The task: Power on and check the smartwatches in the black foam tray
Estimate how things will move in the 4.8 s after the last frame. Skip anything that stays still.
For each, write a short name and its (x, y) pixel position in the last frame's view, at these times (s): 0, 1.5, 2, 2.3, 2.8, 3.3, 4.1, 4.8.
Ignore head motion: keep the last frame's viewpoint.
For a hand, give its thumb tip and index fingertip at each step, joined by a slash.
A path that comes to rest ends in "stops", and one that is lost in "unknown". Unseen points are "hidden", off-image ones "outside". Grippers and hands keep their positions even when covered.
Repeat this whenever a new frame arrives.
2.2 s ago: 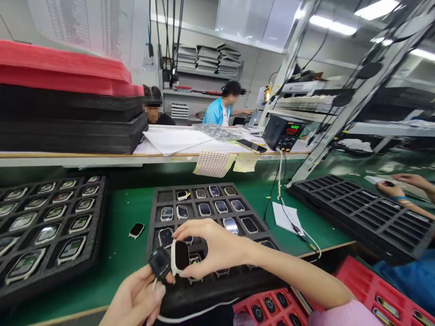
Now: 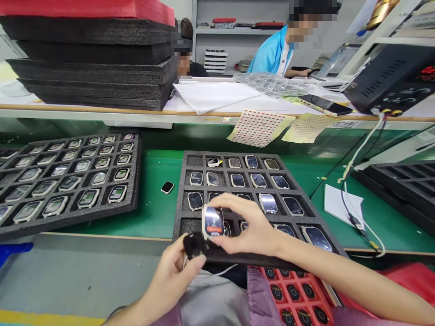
silver square smartwatch: (223, 231) (223, 231) (220, 223) (227, 217) (230, 199) (229, 205) (229, 209) (231, 212)
silver square smartwatch: (200, 228) (200, 228) (201, 217) (199, 213) (207, 195) (205, 208) (206, 210) (206, 212)
silver square smartwatch: (213, 223) (254, 225) stops
left hand: (206, 254)/(204, 249) (183, 265)/(180, 250) (202, 214)/(198, 213) (207, 210)/(209, 214) (219, 195)/(214, 184) (215, 210)/(212, 202) (213, 212)/(213, 201) (214, 214)/(216, 200)
right hand: (210, 236)/(204, 213) (331, 201)/(322, 194) (221, 222)/(218, 215) (224, 215)/(223, 216) (237, 195)/(221, 183) (234, 203)/(218, 189) (234, 208)/(217, 195) (235, 211)/(218, 199)

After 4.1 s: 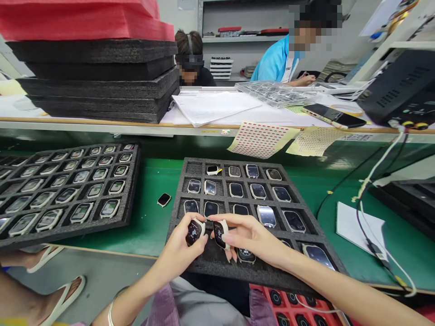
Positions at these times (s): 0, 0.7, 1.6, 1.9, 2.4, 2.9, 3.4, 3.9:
silver square smartwatch: (220, 234) (222, 237) (224, 238) (222, 233) (225, 230) (223, 235) (216, 247) (216, 247)
silver square smartwatch: (195, 232) (195, 236) (193, 235) (192, 227) (195, 232) (191, 232) (184, 226) (202, 230)
left hand: (203, 235)/(204, 222) (203, 238)/(206, 222) (204, 235)/(204, 220) (202, 233)/(200, 210) (195, 235)/(202, 213) (193, 233)/(195, 214) (193, 231)/(189, 211) (216, 235)/(211, 219)
right hand: (222, 236)/(207, 217) (223, 239)/(208, 221) (226, 239)/(210, 222) (227, 231)/(211, 215) (227, 232)/(214, 208) (220, 244)/(211, 213) (235, 251)/(235, 246) (240, 252)/(237, 244)

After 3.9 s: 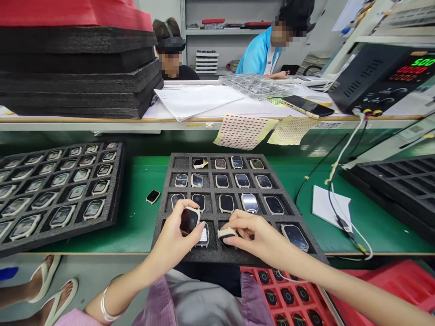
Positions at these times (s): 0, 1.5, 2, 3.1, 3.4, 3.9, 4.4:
silver square smartwatch: (228, 235) (223, 218) (224, 217) (223, 215) (223, 216) (218, 215) (222, 217)
right hand: (224, 236)/(222, 229) (225, 220)/(208, 205) (226, 219)/(209, 206) (224, 217)/(211, 197) (223, 217)/(210, 198) (225, 217)/(209, 196) (224, 224)/(209, 206)

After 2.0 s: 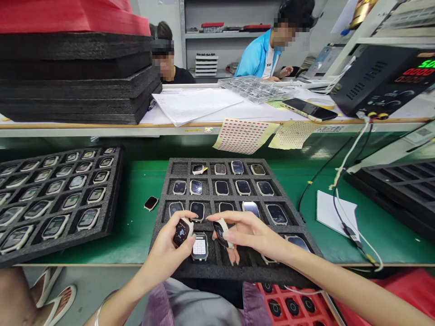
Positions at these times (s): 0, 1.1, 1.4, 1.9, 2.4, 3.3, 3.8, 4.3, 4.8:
silver square smartwatch: (182, 232) (193, 231) (193, 233) (184, 233) (185, 236) (184, 239) (183, 238) (182, 237) (189, 232)
left hand: (194, 235)/(197, 219) (193, 232)/(200, 215) (194, 234)/(201, 217) (199, 237)/(194, 223) (197, 240)/(195, 225) (194, 243)/(194, 230) (193, 242)/(192, 230) (193, 240)/(190, 228) (202, 244)/(197, 214)
right hand: (224, 233)/(207, 217) (222, 231)/(209, 207) (221, 230)/(208, 209) (223, 231)/(207, 207) (222, 238)/(207, 217) (225, 245)/(208, 226) (227, 242)/(211, 223) (226, 241)/(211, 223) (225, 231)/(209, 216)

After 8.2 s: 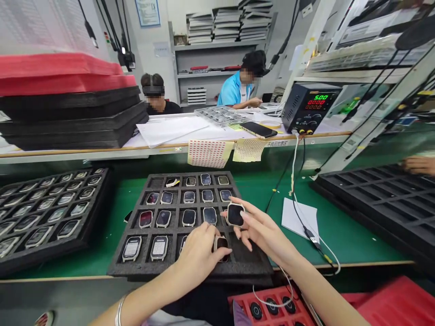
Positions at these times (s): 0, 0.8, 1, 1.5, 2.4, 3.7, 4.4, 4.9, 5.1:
silver square smartwatch: (222, 244) (209, 239) (213, 236) (213, 242) (210, 243) (211, 235) (213, 238) (211, 246) (212, 245)
silver square smartwatch: (235, 215) (232, 216) (233, 217) (236, 217) (234, 223) (241, 227) (244, 230) stops
left hand: (226, 248)/(221, 241) (222, 240)/(217, 221) (226, 237)/(218, 218) (224, 242)/(221, 225) (222, 244)/(219, 225) (221, 240)/(214, 215) (222, 241)/(217, 224) (223, 249)/(220, 236) (223, 249)/(220, 232)
right hand: (240, 211)/(230, 198) (237, 222)/(225, 205) (238, 223)/(227, 207) (241, 226)/(230, 211) (240, 232)/(228, 219) (245, 232)/(234, 219) (247, 237)/(237, 214) (243, 243)/(231, 220) (245, 243)/(233, 221)

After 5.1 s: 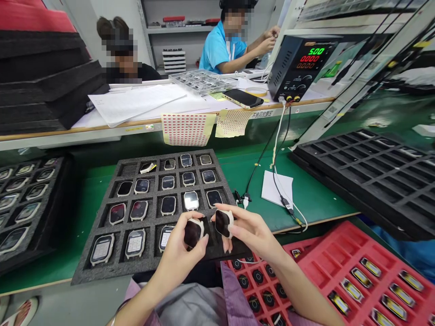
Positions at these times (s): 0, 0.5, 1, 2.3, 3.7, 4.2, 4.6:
silver square smartwatch: (224, 223) (224, 226) (225, 225) (229, 216) (222, 227) (223, 228) (224, 230)
left hand: (205, 236)/(202, 218) (203, 239)/(203, 225) (203, 239)/(202, 224) (200, 229)/(203, 208) (206, 240)/(205, 220) (204, 241)/(205, 222) (205, 242)/(207, 224)
right hand: (228, 228)/(215, 205) (227, 230)/(215, 210) (228, 228)/(216, 209) (234, 220)/(223, 194) (228, 230)/(216, 210) (229, 233)/(218, 214) (228, 233)/(218, 216)

